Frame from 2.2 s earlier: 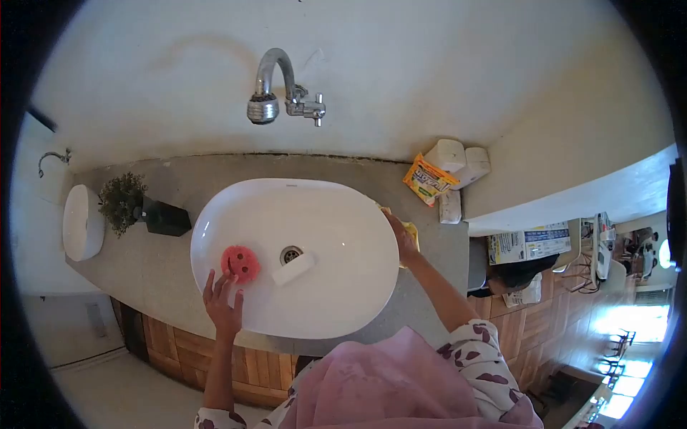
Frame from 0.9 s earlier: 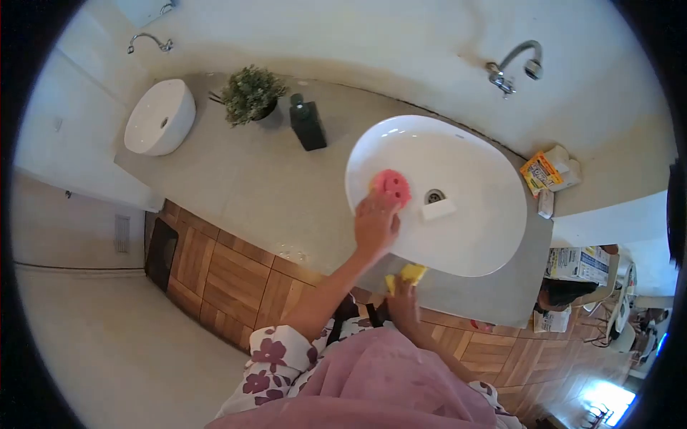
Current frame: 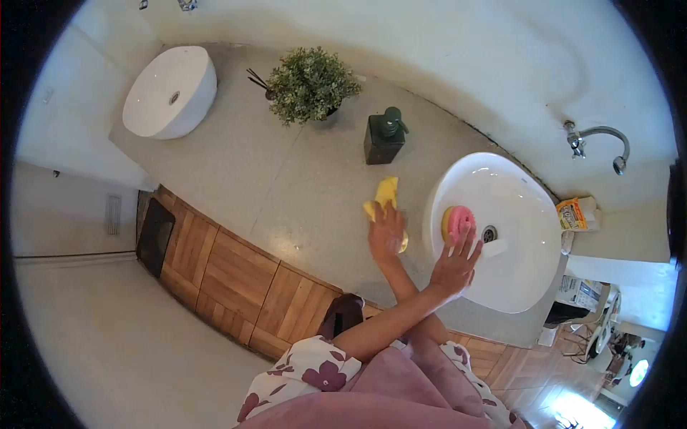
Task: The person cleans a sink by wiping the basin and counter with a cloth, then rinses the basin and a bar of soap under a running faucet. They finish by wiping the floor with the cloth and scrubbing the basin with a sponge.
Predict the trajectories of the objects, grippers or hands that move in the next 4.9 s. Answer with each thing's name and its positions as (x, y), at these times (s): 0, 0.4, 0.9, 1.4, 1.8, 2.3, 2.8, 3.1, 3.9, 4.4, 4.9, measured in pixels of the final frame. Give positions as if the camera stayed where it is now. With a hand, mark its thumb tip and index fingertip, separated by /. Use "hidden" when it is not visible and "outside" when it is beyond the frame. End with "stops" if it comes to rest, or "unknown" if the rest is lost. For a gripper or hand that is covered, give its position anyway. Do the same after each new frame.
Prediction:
yellow cloth: (385, 204) (304, 261) (430, 314) (546, 289) (562, 261) (559, 269) stops
white rectangular sponge: (494, 248) (494, 248) (494, 248) (494, 248) (494, 248) (501, 243) (563, 249) (555, 263) (535, 276) (533, 295) (528, 285)
right hand: (371, 221)/(375, 203) (328, 272)/(317, 257) (437, 333)/(429, 322) (543, 302)/(550, 294) (570, 255)/(577, 247) (496, 255)/(495, 243) (562, 262)/(566, 235) (558, 272)/(556, 258) (532, 284)/(535, 271) (528, 300)/(530, 286) (524, 292)/(527, 281)

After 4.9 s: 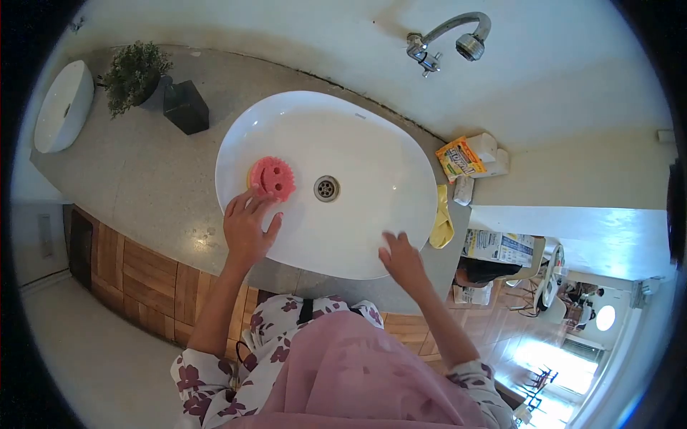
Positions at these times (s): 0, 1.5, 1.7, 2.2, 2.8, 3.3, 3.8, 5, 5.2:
white rectangular sponge: (390, 243) (406, 204) (409, 208) (414, 174) (422, 181) (434, 189) (423, 213) (386, 220) (376, 214)
left hand: (278, 215)/(275, 199) (276, 213)/(274, 202) (275, 213)/(273, 202) (276, 214)/(274, 202) (278, 215)/(275, 201) (277, 213)/(273, 203) (276, 214)/(273, 203) (362, 233)/(352, 214) (390, 223)/(366, 203)
right hand: (380, 252)/(386, 239) (399, 212)/(404, 190) (401, 218)/(407, 197) (407, 190)/(411, 164) (416, 195)/(418, 169) (441, 191)/(437, 173) (425, 221)/(421, 208) (385, 239)/(401, 217) (379, 256)/(395, 231)

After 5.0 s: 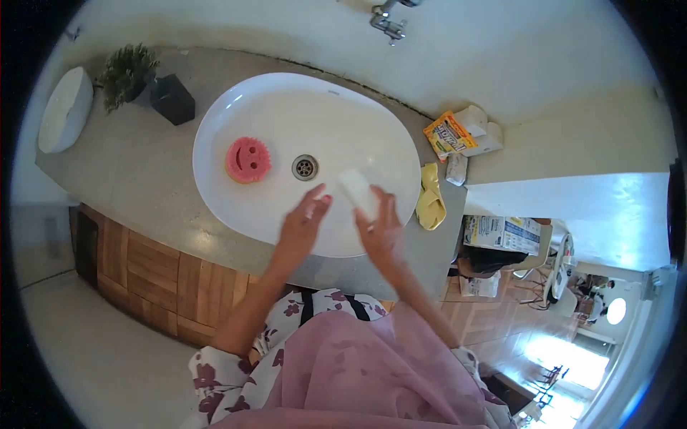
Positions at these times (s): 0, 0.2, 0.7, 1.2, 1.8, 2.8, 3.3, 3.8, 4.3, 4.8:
white rectangular sponge: (360, 192) (350, 187) (385, 190) (395, 189) (394, 199) (400, 204) (404, 185) (400, 205) (399, 193) (408, 170)
left hand: (331, 204)/(323, 188) (360, 194)/(339, 176) (380, 201)/(383, 176) (390, 202)/(400, 178) (388, 211)/(402, 189) (391, 216)/(409, 194) (397, 198)/(411, 175) (390, 217)/(407, 195) (391, 204)/(408, 183) (403, 186)/(412, 160)
right hand: (357, 211)/(373, 187) (351, 230)/(366, 201) (410, 245)/(413, 235) (391, 232)/(413, 216) (390, 234)/(411, 218) (390, 235)/(409, 219) (389, 236)/(402, 224) stops

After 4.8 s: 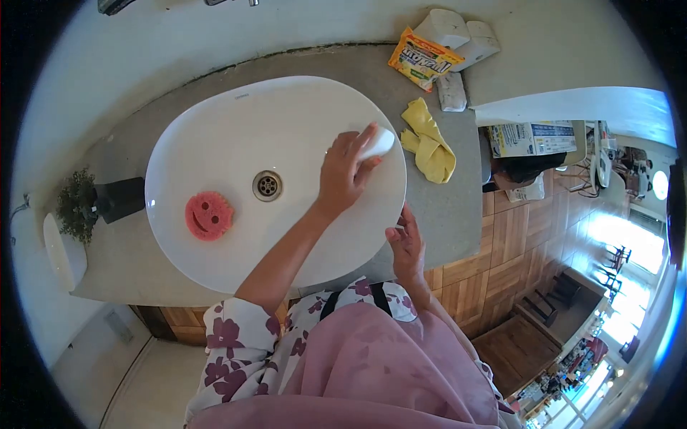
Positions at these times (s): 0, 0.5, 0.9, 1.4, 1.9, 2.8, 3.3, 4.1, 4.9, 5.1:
white rectangular sponge: (377, 143) (379, 177) (380, 177) (362, 177) (376, 141) (345, 152) (353, 195) (361, 208) (340, 201) (300, 160)
left hand: (381, 165)/(376, 128) (375, 194)/(381, 165) (376, 190)/(381, 163) (357, 191)/(366, 166) (379, 165)/(380, 135) (344, 168)/(343, 138) (345, 202)/(355, 175) (356, 223)/(372, 198) (335, 210)/(345, 182) (305, 180)/(313, 152)

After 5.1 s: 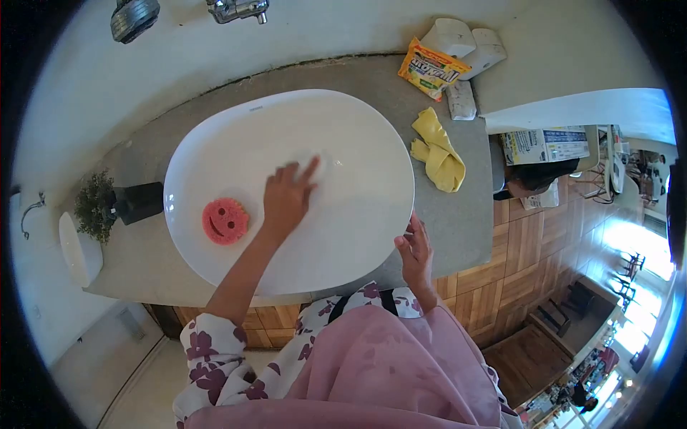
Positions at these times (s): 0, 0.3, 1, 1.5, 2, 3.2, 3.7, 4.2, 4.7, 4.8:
white rectangular sponge: (312, 169) (337, 181) (356, 142) (324, 145) (301, 127) (340, 197) (318, 219) (324, 226) (334, 209) (322, 170)
left hand: (318, 189)/(324, 162) (334, 198)/(343, 173) (359, 159)/(357, 131) (324, 158)/(327, 132) (308, 141)/(301, 113) (339, 217)/(349, 188) (317, 236)/(322, 207) (320, 238)/(328, 211) (329, 225)/(342, 200) (323, 188)/(329, 159)

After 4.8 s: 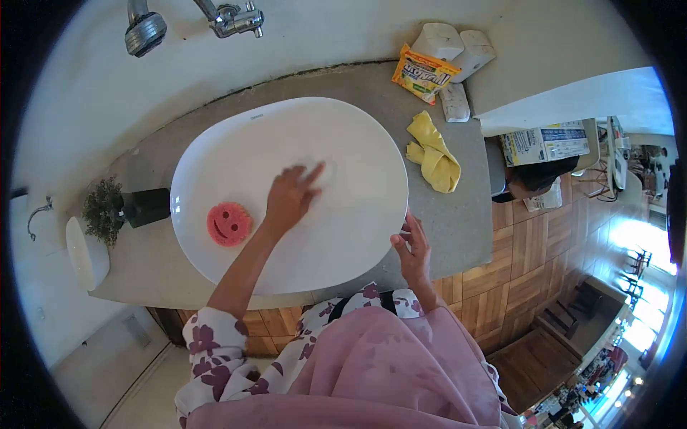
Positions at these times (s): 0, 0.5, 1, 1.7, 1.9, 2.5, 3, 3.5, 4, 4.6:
white rectangular sponge: (320, 174) (362, 168) (384, 186) (384, 193) (387, 197) (372, 184) (324, 179) (323, 158) (310, 188) (344, 188)
left hand: (322, 191)/(327, 163) (366, 190)/(368, 158) (378, 199)/(385, 166) (383, 210)/(390, 177) (385, 214)/(392, 181) (372, 203)/(378, 170) (328, 203)/(332, 174) (325, 175)/(327, 147) (310, 203)/(314, 177) (344, 204)/(349, 176)

